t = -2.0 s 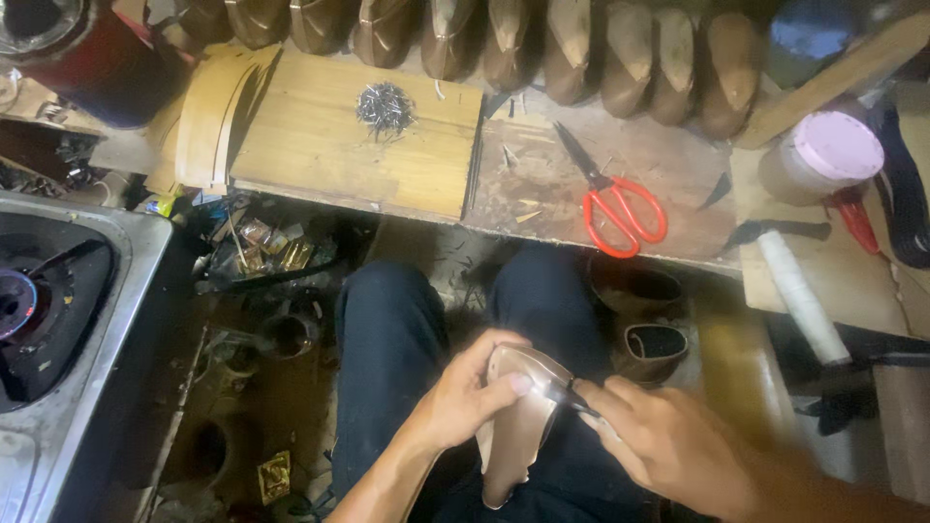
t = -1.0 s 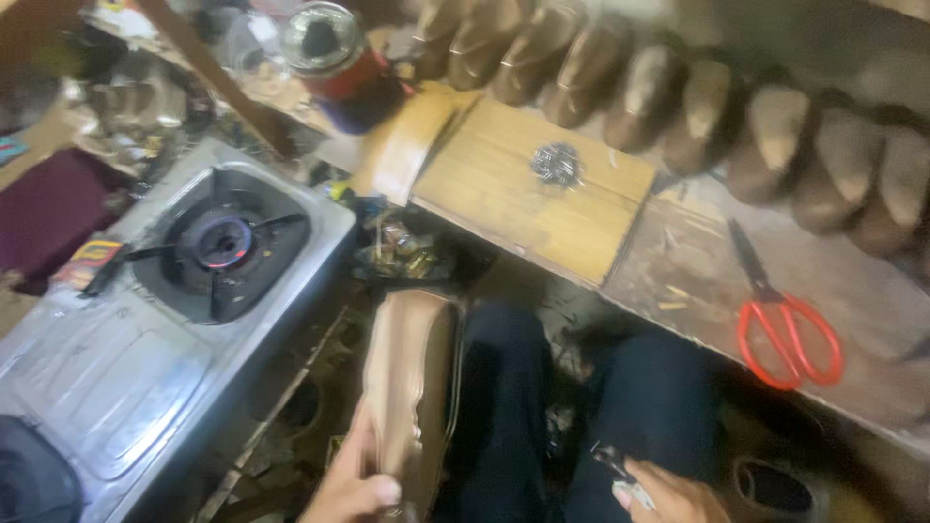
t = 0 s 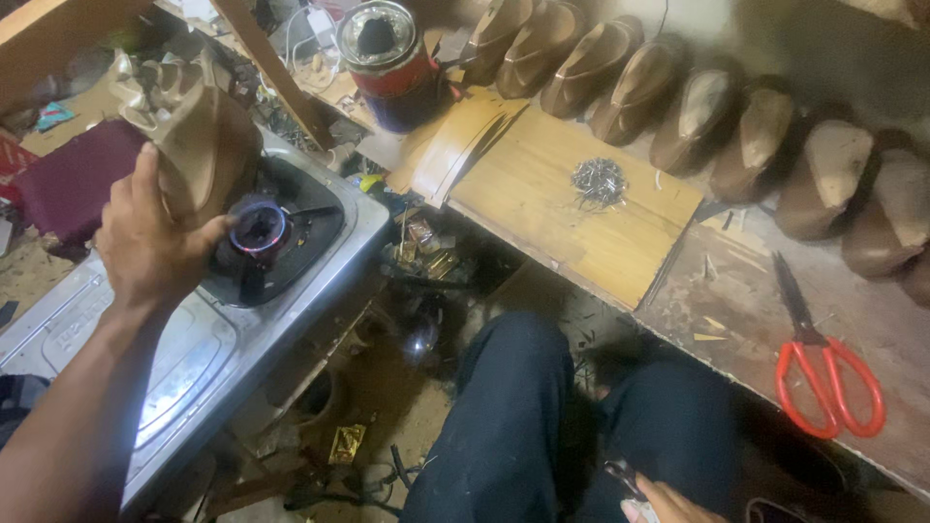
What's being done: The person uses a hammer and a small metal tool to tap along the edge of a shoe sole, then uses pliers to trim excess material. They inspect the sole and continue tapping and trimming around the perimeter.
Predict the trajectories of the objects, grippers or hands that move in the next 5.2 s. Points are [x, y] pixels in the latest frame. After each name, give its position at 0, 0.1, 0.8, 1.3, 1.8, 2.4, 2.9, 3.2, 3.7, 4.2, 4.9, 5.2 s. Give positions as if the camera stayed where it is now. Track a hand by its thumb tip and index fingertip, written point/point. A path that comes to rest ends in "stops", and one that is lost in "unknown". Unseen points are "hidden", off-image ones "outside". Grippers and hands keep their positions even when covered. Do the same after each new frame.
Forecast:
tan shoe on a wooden last: [203, 153] [203, 171] [295, 233] [606, 407] [612, 405] [610, 404] [620, 396] [630, 395] [635, 396] [637, 402] [625, 408] [621, 405]
metal pincers with white handles: [629, 488] [629, 488] [623, 481] [619, 504] [609, 474] [591, 457] [612, 443] [625, 439] [641, 475] [676, 456] [722, 489] [705, 473]
left hand: [232, 229]/[145, 147] [224, 245]/[148, 158] [304, 312]/[224, 218] [554, 415]/[564, 377] [557, 442]/[579, 403] [571, 414]/[588, 384] [591, 410]/[614, 377] [595, 418]/[623, 380] [612, 416]/[640, 373] [608, 417]/[636, 379] [610, 413]/[631, 366] [607, 415]/[632, 362]
right hand: [618, 501]/[627, 461] [617, 501]/[627, 462] [614, 497]/[619, 458] outside/[609, 505] [608, 506]/[600, 463] [606, 495]/[612, 439] [626, 485]/[629, 431] [650, 482]/[654, 433] [631, 486]/[619, 468] [671, 471]/[668, 429] [696, 487]/[711, 457] [686, 476]/[687, 457]

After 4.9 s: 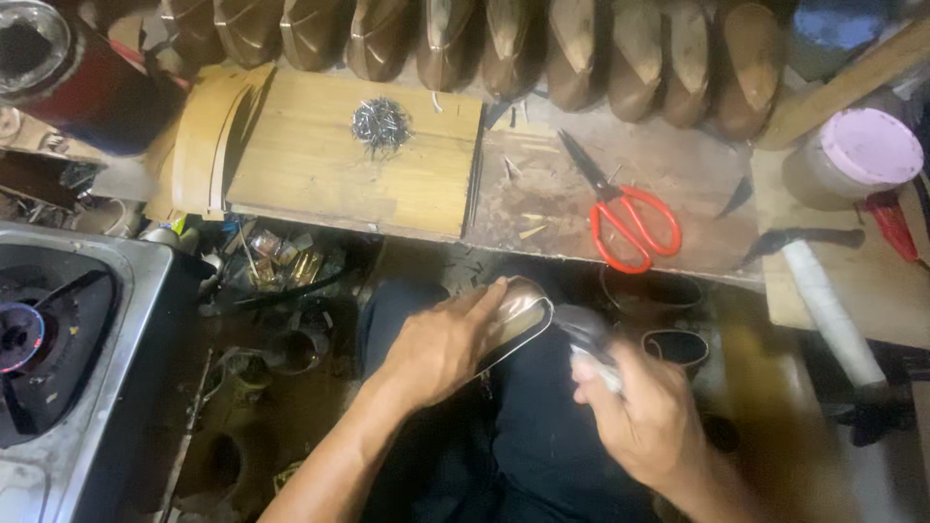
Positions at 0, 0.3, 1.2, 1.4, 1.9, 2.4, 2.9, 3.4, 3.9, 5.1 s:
tan shoe on a wooden last: [506, 323] [502, 322] [487, 329] [482, 323] [483, 326] [482, 319] [483, 317] [512, 303] [474, 330] [489, 322]
metal pincers with white handles: [591, 353] [579, 346] [532, 395] [499, 360] [508, 408] [488, 362] [522, 377] [550, 397] [498, 410] [501, 398]
left hand: [495, 334]/[498, 284] [493, 337]/[496, 280] [466, 381]/[451, 316] [464, 380]/[449, 312] [463, 379]/[449, 309] [464, 380]/[445, 309] [475, 361]/[464, 303] [506, 305]/[503, 238] [433, 387]/[436, 330] [460, 362]/[470, 317]
right hand: [573, 362]/[576, 330] [564, 357]/[562, 340] [522, 395]/[528, 369] [499, 380]/[516, 375] [499, 404]/[508, 383] [493, 385]/[513, 383] [519, 393]/[524, 387] [535, 408]/[529, 377] [495, 429]/[490, 419] [498, 401]/[489, 380]

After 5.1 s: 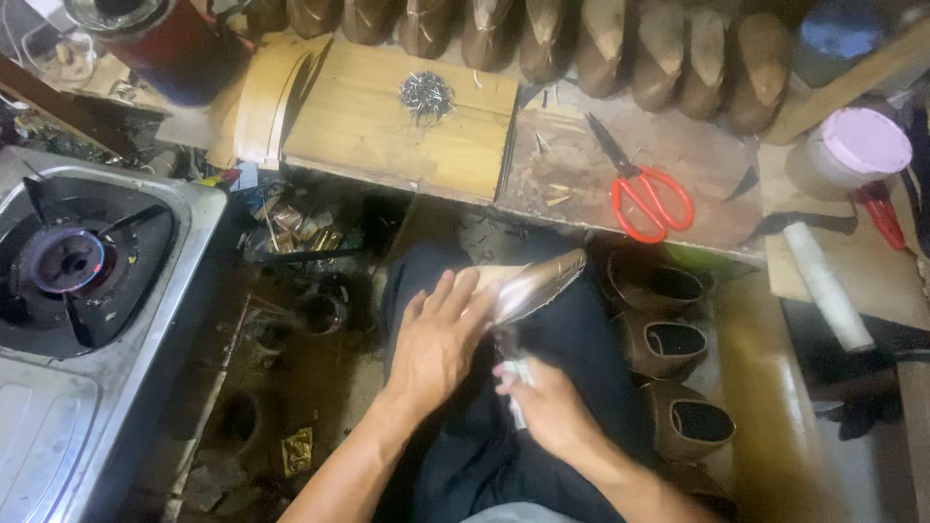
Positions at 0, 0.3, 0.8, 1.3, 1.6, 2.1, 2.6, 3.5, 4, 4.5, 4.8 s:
tan shoe on a wooden last: [509, 292] [515, 294] [516, 294] [525, 291] [527, 292] [531, 292] [524, 287] [489, 294] [508, 296] [508, 298] [501, 296]
metal pincers with white handles: [511, 370] [535, 356] [547, 332] [529, 351] [558, 333] [548, 338] [541, 319] [549, 302] [500, 395] [484, 374] [515, 355]
left hand: [478, 329]/[491, 286] [475, 337]/[496, 288] [489, 330]/[498, 284] [496, 325]/[509, 274] [493, 328]/[508, 272] [516, 317]/[518, 261] [500, 313]/[506, 255] [437, 326]/[431, 285] [451, 353]/[459, 311] [443, 352]/[452, 311] [435, 338]/[443, 303]
right hand: [510, 372]/[501, 354] [534, 368]/[523, 352] [568, 366]/[559, 320] [534, 356]/[516, 344] [561, 348]/[553, 318] [570, 361]/[560, 321] [538, 338]/[551, 338] [545, 319]/[556, 329] [507, 414]/[486, 410] [487, 392]/[485, 380] [518, 377]/[517, 363]

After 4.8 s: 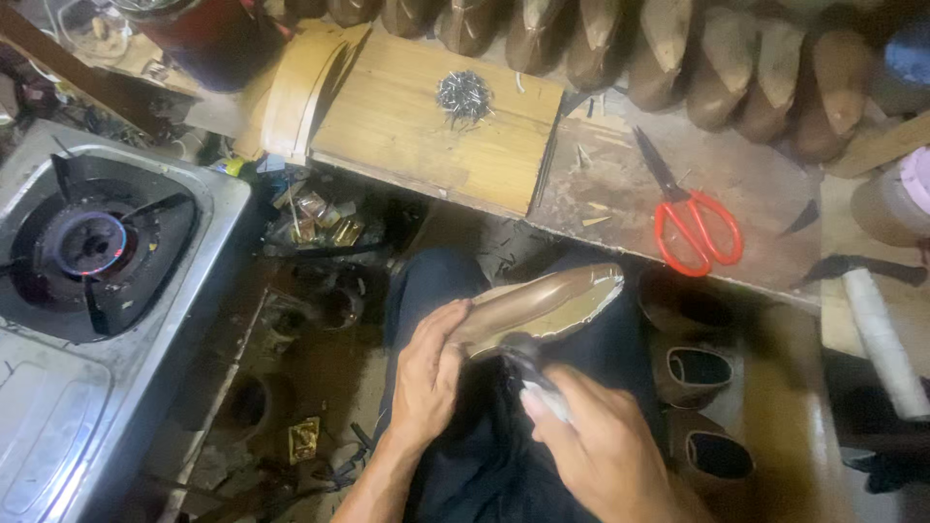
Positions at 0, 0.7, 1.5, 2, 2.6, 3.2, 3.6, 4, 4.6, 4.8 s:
tan shoe on a wooden last: [523, 311] [527, 313] [524, 309] [522, 315] [505, 431] [435, 386] [31, 269] [24, 266] [325, 398] [487, 407]
metal pincers with white handles: [535, 381] [582, 374] [602, 316] [605, 317] [652, 328] [670, 331] [663, 318] [669, 317] [659, 315] [655, 318]
left hand: [451, 347]/[463, 313] [455, 340]/[466, 306] [451, 323]/[463, 296] [479, 377]/[460, 288] [504, 439]/[497, 359] [399, 461]/[383, 350] [109, 336]/outside [77, 328]/outside [312, 389]/[283, 304] [498, 378]/[427, 288]
right hand: [537, 404]/[536, 388] [556, 371]/[553, 359] [602, 336]/[598, 335] [595, 332]/[596, 354] [643, 330]/[625, 331] [658, 330]/[640, 330] [650, 320]/[635, 320] [655, 317]/[641, 317] [643, 317]/[633, 314] [641, 323]/[630, 308]

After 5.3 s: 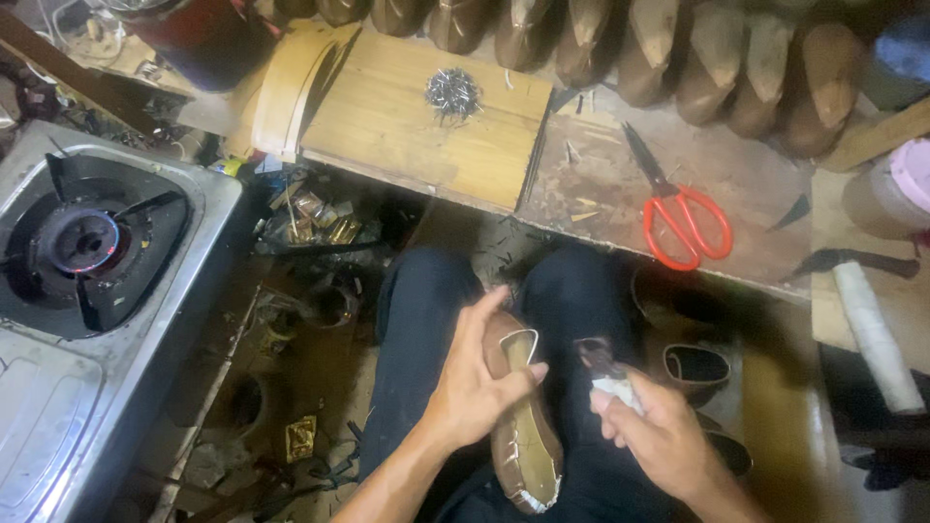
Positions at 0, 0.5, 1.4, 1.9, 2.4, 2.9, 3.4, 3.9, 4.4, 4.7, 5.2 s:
tan shoe on a wooden last: [520, 414] [522, 421] [538, 418] [529, 418] [539, 430] [534, 430] [537, 433] [541, 441] [530, 437] [531, 439] [522, 424]
metal pincers with white handles: [609, 381] [577, 401] [585, 363] [560, 377] [588, 378] [560, 382] [570, 374] [577, 388] [564, 398] [556, 393] [689, 496]
left hand: [536, 372]/[499, 295] [536, 378]/[511, 308] [561, 374]/[546, 308] [529, 365]/[545, 314] [550, 366]/[546, 319] [538, 347]/[540, 326] [541, 368]/[544, 324] [550, 358]/[547, 332] [530, 348]/[530, 334] [530, 347]/[532, 337] [498, 316]/[521, 333]
right hand: [603, 401]/[590, 388] [567, 415]/[563, 386] [613, 392]/[574, 329] [578, 410]/[564, 341] [597, 404]/[577, 364] [561, 407]/[568, 353] [589, 411]/[582, 351] [587, 422]/[580, 366] [563, 420]/[561, 382] [553, 402]/[559, 402] [600, 411]/[598, 439]

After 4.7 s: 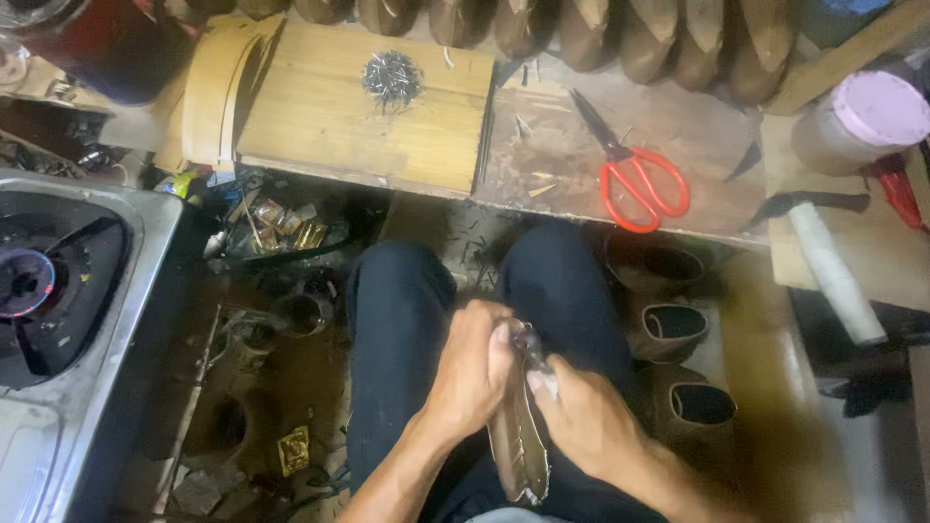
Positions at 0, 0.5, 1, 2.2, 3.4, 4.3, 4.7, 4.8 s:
tan shoe on a wooden last: [517, 418] [508, 404] [504, 402] [455, 313] [454, 326] stops
metal pincers with white handles: [539, 369] [675, 451] [522, 370] [446, 339] [454, 366] [469, 395] [466, 394] [460, 394]
left hand: [505, 328]/[507, 317] [471, 302]/[498, 315] [466, 303]/[487, 315] [413, 309]/[409, 276] [424, 345]/[422, 306] [425, 370]/[436, 320] [434, 359]/[434, 323] [433, 351]/[433, 319]
right hand: [536, 378]/[543, 377] [583, 381]/[584, 408] [531, 386]/[543, 379] [464, 359]/[451, 305] [469, 392]/[461, 357] [466, 417]/[454, 369] [471, 417]/[466, 365] [463, 409]/[458, 364]

